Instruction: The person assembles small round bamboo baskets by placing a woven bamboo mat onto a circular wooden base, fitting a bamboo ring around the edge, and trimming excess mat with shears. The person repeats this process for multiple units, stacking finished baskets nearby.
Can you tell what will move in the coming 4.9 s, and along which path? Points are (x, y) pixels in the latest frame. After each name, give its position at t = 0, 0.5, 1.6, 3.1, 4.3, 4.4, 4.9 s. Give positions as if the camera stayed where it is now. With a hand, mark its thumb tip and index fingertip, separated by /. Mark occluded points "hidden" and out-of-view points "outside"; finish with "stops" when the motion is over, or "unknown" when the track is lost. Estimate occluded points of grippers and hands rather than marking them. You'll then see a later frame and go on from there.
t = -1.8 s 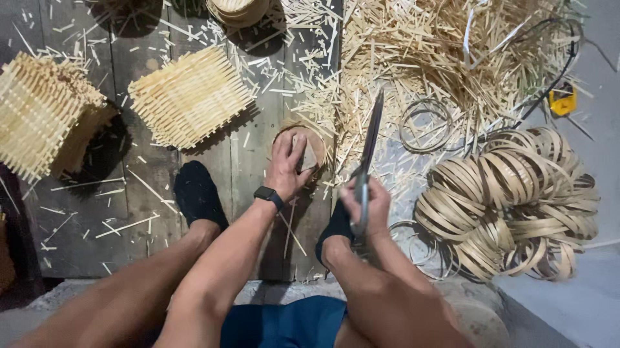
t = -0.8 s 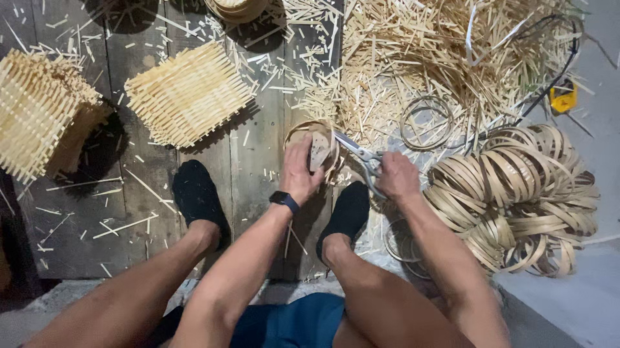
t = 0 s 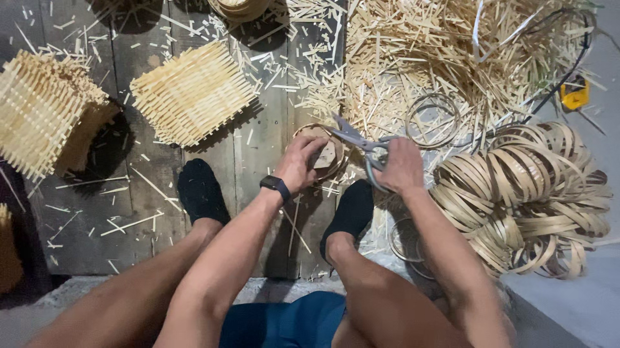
large grey shears: (363, 145) (365, 156) (356, 147) (370, 148) (384, 131) stops
small round bamboo basket: (319, 153) (331, 154) (327, 151) (313, 155) (320, 170) (319, 167) (307, 173)
round wooden base with block: (324, 154) (329, 153) (321, 147) (315, 150) (320, 167) (320, 164) (308, 170)
left hand: (312, 172)/(325, 140) (321, 173)/(333, 147) (322, 164)/(310, 128) (319, 176)/(332, 151) (304, 144)/(302, 143) (303, 144)/(301, 142) (291, 179)/(301, 175)
right hand: (371, 164)/(393, 150) (382, 168)/(387, 157) (374, 166)/(385, 152) (378, 164)/(388, 153) (336, 156)/(339, 162) (336, 155)/(339, 160) (334, 169)/(332, 171)

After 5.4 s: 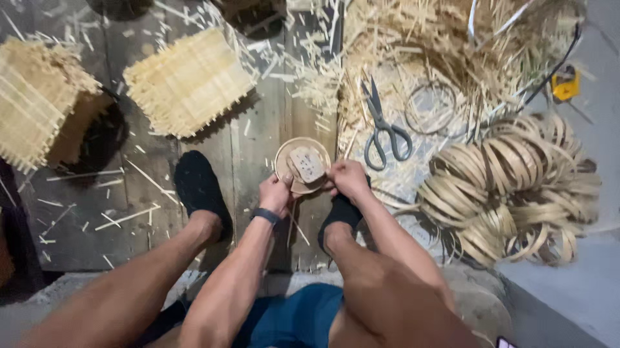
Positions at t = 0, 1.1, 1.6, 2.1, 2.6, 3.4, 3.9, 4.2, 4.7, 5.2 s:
small round bamboo basket: (302, 166) (266, 134) outside stops
round wooden base with block: (305, 164) (325, 168) (306, 166) (300, 160) (305, 163) hidden hidden hidden hidden hidden
woven bamboo mat: (188, 81) (188, 81) (188, 81) (188, 81) (181, 74) (306, 158) (302, 156) stops
left hand: (289, 173)/(292, 171) (254, 102)/(258, 109) (290, 142)/(295, 153) (225, 123)/(209, 99) (186, 105)/(185, 94) (283, 172)/(271, 155) (277, 161)/(267, 154) (293, 185)/(292, 182) (292, 188)/(290, 187) (338, 198)/(338, 191)
right hand: (328, 168)/(329, 171) (335, 168)/(337, 161) (327, 161)/(317, 156) (317, 162)/(317, 152) (330, 156)/(330, 152) (327, 163)/(332, 159) (323, 160)/(328, 155) (320, 158)/(326, 155) (353, 161)/(365, 150) (436, 157)/(426, 160)

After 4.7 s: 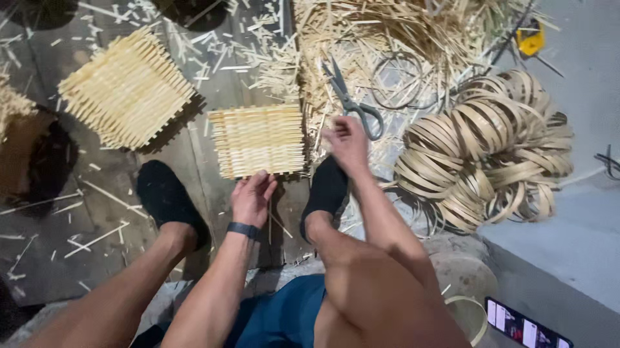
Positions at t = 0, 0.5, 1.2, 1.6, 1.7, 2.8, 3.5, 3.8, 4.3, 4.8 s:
bamboo ring: hidden (386, 140) (303, 186) (300, 187) (298, 186) (277, 148) (279, 147) (282, 160) (253, 145) (250, 139)
left hand: (261, 174)/(259, 173) (308, 177)/(308, 170) (271, 119)/(293, 149) (253, 115)/(272, 152) (255, 116)/(273, 148) (238, 112)/(247, 127) (236, 109)/(239, 129) (234, 115)/(234, 138) (192, 109)/(194, 133) (196, 101)/(205, 116)
right hand: (321, 137)/(331, 124) (400, 120)/(391, 126) (293, 158)/(287, 144) (278, 159)/(267, 145) (276, 155)/(270, 140) (317, 115)/(301, 134) (325, 135)/(320, 121) (328, 116)/(322, 130) (303, 115)/(291, 141) (299, 128)/(286, 130)

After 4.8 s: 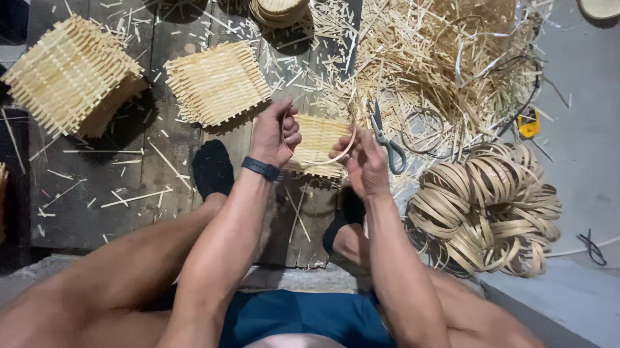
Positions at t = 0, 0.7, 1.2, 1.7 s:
bamboo ring: (319, 137) (314, 144) (313, 143) (311, 148)
left hand: (285, 99)/(287, 112) (289, 136)/(288, 130) (287, 139)/(283, 133) (284, 142)/(281, 137)
right hand: (363, 136)/(350, 136) (338, 146)/(342, 144) stops

